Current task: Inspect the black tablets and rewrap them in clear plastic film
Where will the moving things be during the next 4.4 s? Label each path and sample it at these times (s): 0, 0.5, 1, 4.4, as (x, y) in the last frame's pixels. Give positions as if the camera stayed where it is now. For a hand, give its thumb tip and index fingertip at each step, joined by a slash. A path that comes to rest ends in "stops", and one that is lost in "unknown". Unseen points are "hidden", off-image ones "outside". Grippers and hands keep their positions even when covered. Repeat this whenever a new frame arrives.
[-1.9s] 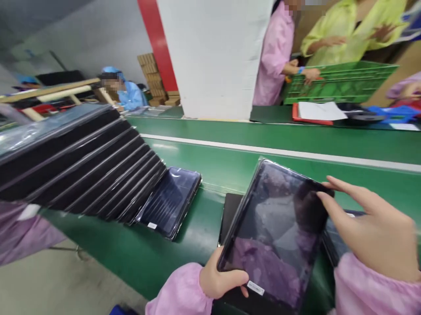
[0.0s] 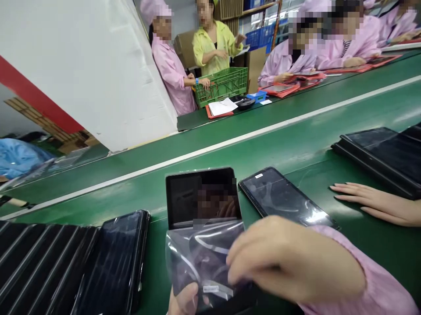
black tablet with gray back: hidden (204, 230) (205, 232) (231, 207)
clear plastic screen film: (205, 262) (209, 285) (198, 220) (231, 207)
right hand: (239, 266)/(224, 290) (329, 237)/(321, 250) (227, 219)/(210, 212) unknown

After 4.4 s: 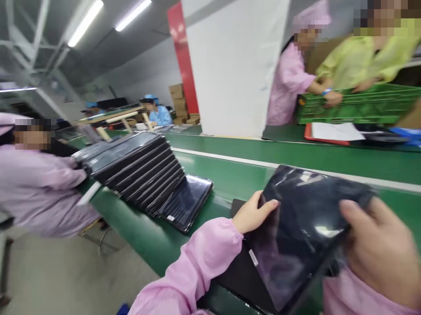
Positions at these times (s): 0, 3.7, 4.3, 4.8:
black tablet with gray back: (303, 232) (293, 252) (279, 210) (277, 227)
clear plastic screen film: (303, 232) (287, 247) (273, 211) (272, 228)
left hand: (277, 201)/(270, 193) (278, 209)/(275, 207) (254, 168)/(251, 181) (256, 175)/(255, 187)

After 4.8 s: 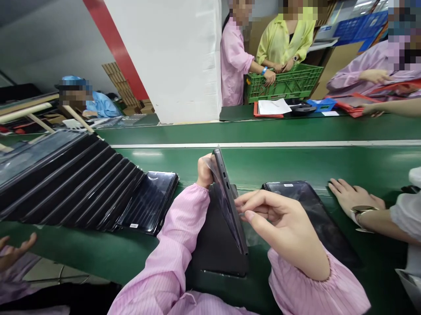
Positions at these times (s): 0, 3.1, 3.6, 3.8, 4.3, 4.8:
black tablet with gray back: (230, 203) (245, 206) (240, 204) (237, 207) (235, 205) (240, 208)
clear plastic screen film: (225, 205) (241, 208) (236, 205) (233, 207) (231, 205) (236, 208)
left hand: (208, 158)/(213, 169) (224, 159)/(224, 166) (226, 159)/(222, 168) (226, 159)/(225, 169) (223, 158)/(223, 169) (228, 161)/(224, 171)

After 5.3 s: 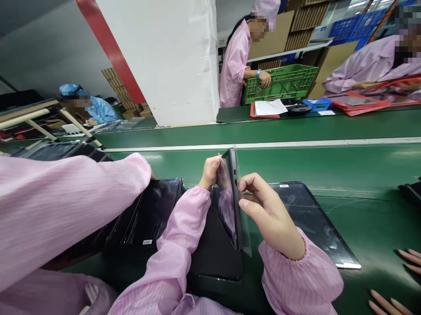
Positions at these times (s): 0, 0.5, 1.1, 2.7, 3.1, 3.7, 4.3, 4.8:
black tablet with gray back: (231, 199) (232, 198) (238, 215) (221, 207) (211, 190) (212, 191) (217, 208) (217, 219)
clear plastic screen film: (226, 199) (227, 198) (233, 215) (216, 209) (207, 191) (208, 191) (213, 209) (212, 219)
clear plastic backing film: (243, 206) (243, 201) (250, 216) hidden (215, 190) (218, 190) (224, 203) (227, 213)
left hand: (219, 158)/(220, 171) (219, 158)/(221, 170) (221, 165)/(223, 175) (194, 136)/(203, 154) (199, 129)/(206, 150) (204, 131)/(209, 150) (211, 143)/(216, 159) (201, 158)/(215, 173)
right hand: (240, 199)/(241, 196) (244, 196)/(243, 199) (251, 206)/(252, 208) (223, 244)/(217, 202) (212, 225)/(220, 227) (220, 212)/(222, 213) (216, 201)/(225, 202) (223, 207)/(231, 218)

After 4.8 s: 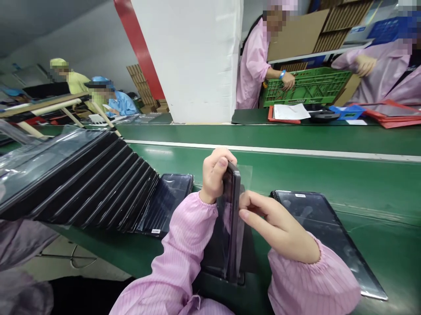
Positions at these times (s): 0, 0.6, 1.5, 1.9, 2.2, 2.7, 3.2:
black tablet with gray back: (232, 219) (229, 213) (244, 219) (242, 222) (242, 234) (243, 207) (244, 193)
clear plastic backing film: (243, 214) (247, 217) (254, 222) (253, 226) (251, 236) (246, 208) (244, 193)
left hand: (223, 156)/(233, 172) (204, 143)/(221, 158) (232, 158)/(245, 174) (230, 162)/(244, 178) (232, 174)/(245, 189) unknown
right hand: (239, 208)/(247, 220) (228, 250)/(245, 266) (254, 202)/(255, 220) (250, 209)/(253, 228) (247, 221)/(254, 236) (243, 222)/(241, 218) (263, 207)/(265, 195)

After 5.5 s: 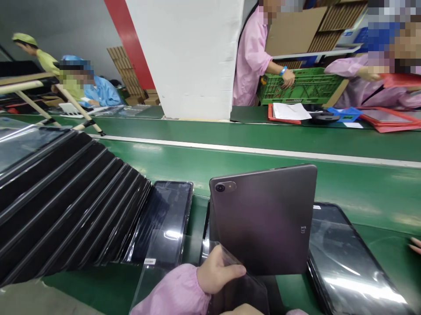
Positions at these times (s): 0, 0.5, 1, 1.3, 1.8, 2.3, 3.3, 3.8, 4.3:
black tablet with gray back: (264, 221) (248, 219) (241, 216) (246, 224) (299, 253) (232, 257) (223, 266) (222, 262) (222, 274)
clear plastic screen film: hidden hidden hidden hidden (299, 253) (232, 257) (223, 266) (222, 262) (222, 274)
clear plastic backing film: hidden hidden (215, 232) (246, 219) hidden hidden hidden hidden hidden
left hand: (250, 271)/(254, 245) (243, 270)/(243, 253) (234, 261)/(230, 238) (233, 261)/(227, 235) (246, 266)/(241, 233) (217, 242)/(215, 231) (210, 253)/(199, 232) (209, 256)/(192, 231) (204, 256)/(202, 252)

